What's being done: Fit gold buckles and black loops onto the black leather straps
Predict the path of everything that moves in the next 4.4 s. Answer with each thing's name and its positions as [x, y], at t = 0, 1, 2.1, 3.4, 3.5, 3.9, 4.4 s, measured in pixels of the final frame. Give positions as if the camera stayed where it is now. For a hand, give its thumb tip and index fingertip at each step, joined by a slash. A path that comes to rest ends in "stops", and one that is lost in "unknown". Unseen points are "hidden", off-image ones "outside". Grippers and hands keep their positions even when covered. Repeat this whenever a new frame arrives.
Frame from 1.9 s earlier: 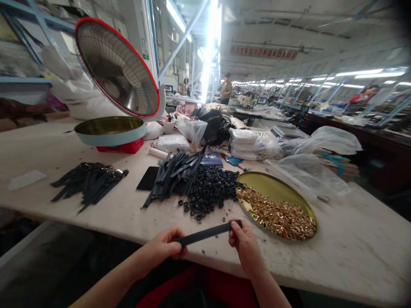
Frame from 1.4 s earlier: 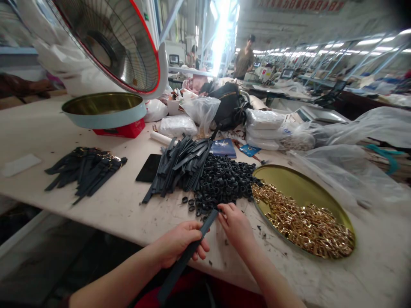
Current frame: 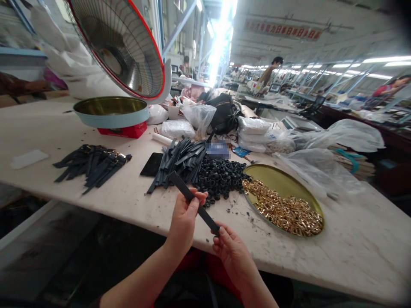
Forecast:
black leather strap: [195, 204] [197, 222] [192, 231] [226, 222] [221, 225] [226, 210] [231, 211]
small black loop: [216, 233] [220, 223] [222, 235] hidden hidden hidden hidden
left hand: [199, 199]/[197, 194] [212, 218]/[214, 220] [210, 230]/[213, 233] [202, 212]/[205, 209] [206, 211]/[208, 204] [226, 216]/[222, 221] [231, 217]/[224, 224]
right hand: [220, 228]/[217, 223] [221, 220]/[222, 214] [225, 227]/[222, 229] [238, 216]/[235, 219] [231, 216]/[229, 220] [259, 202]/[256, 201] [260, 200]/[258, 198]

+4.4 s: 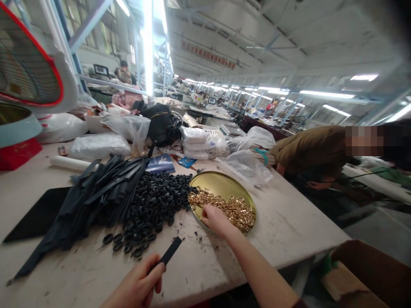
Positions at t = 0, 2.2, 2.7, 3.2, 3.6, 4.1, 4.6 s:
black leather strap: [169, 253] outside outside outside outside [187, 307] [169, 296]
left hand: [168, 264]/[162, 277] outside outside outside outside outside outside

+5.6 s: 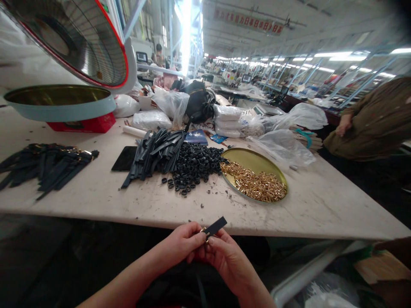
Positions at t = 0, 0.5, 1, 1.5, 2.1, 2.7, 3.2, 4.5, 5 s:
black leather strap: [214, 228] [213, 223] [212, 226] [209, 222] [198, 195] [195, 194] [196, 211] [203, 213] [204, 219]
gold buckle: [206, 236] [207, 228] [203, 228] [202, 220] hidden hidden hidden hidden hidden
small black loop: hidden hidden hidden hidden hidden [210, 191] [202, 205] [206, 214] hidden
left hand: [210, 235]/[205, 244] [211, 227]/[205, 237] [207, 230]/[203, 240] [206, 228]/[203, 225] [199, 195]/[196, 205] [194, 196]/[193, 204] [197, 210]/[195, 219] [197, 212]/[197, 208] unknown
right hand: [207, 240]/[205, 232] [208, 232]/[207, 228] [208, 231]/[208, 233] [210, 225]/[208, 234] [220, 172]/[218, 172] [212, 194]/[207, 190] [203, 208]/[201, 200] [207, 205]/[201, 212] unknown

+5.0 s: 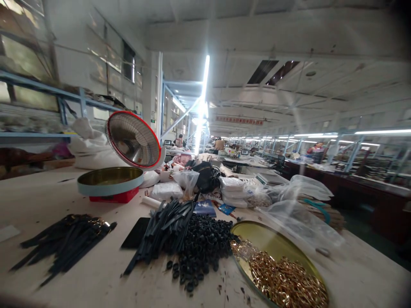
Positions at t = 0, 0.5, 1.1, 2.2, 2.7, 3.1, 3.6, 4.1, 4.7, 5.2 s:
black leather strap: hidden hidden hidden hidden hidden hidden [176, 298] outside outside [187, 284]
gold buckle: hidden hidden outside outside outside outside [231, 306] stops

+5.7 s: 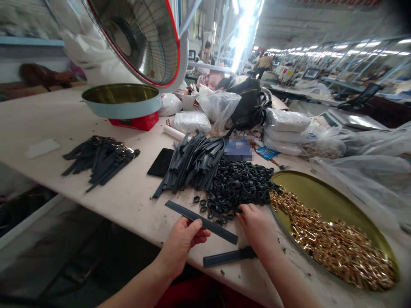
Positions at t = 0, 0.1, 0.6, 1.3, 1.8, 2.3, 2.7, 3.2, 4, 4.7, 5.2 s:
black leather strap: [202, 222] [200, 223] [175, 232] [198, 234] [186, 290] [218, 296] [235, 292] [245, 287] [248, 257] [253, 255] [251, 294]
small black loop: hidden hidden [241, 210] [250, 229] [242, 254] [253, 276] [257, 294] [251, 289] hidden hidden hidden
left hand: [204, 221]/[203, 221] [202, 222]/[200, 222] [180, 236]/[177, 236] [192, 239]/[190, 242] [209, 270]/[204, 267] outside/[227, 293] outside/[246, 296] [244, 301]/outside [248, 267]/[248, 267] [255, 266]/[249, 279] outside
right hand: [240, 213]/[239, 213] [239, 214]/[238, 212] [239, 214]/[239, 206] [247, 233]/[247, 224] [245, 251]/[239, 242] [259, 278]/[255, 273] [264, 295]/[255, 273] [265, 293]/[258, 287] [270, 261]/[269, 242] [299, 235]/[291, 239] outside/[239, 306]

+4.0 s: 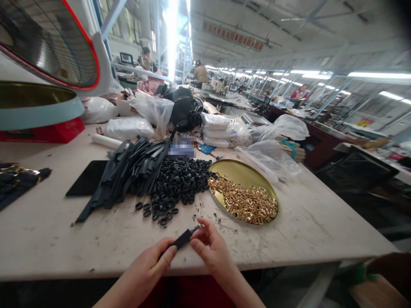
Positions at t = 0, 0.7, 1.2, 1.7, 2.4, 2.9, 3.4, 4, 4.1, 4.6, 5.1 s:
black leather strap: [180, 241] [182, 237] [174, 269] [175, 255] [184, 234] [185, 254] [183, 300] [164, 227] [161, 224] [170, 234] [176, 261]
gold buckle: hidden hidden hidden [183, 248] [177, 240] [178, 258] outside hidden hidden hidden hidden
small black loop: hidden hidden hidden hidden hidden hidden hidden hidden hidden [178, 226] [182, 258]
left hand: [178, 249]/[182, 250] [183, 244]/[179, 259] [173, 280]/[173, 288] [173, 262]/[178, 271] [180, 240]/[176, 254] [182, 263]/[180, 271] outside [165, 233]/[165, 239] [161, 227]/[160, 236] [173, 236]/[171, 249] [177, 261]/[177, 270]
right hand: [197, 236]/[199, 221] [219, 207]/[216, 213] [165, 292]/[165, 286] [189, 240]/[185, 234] [186, 235]/[182, 241] [192, 248]/[187, 256] [177, 305]/[179, 303] [178, 214]/[174, 218] [177, 212]/[171, 214] [181, 224]/[182, 229] [185, 257]/[182, 252]

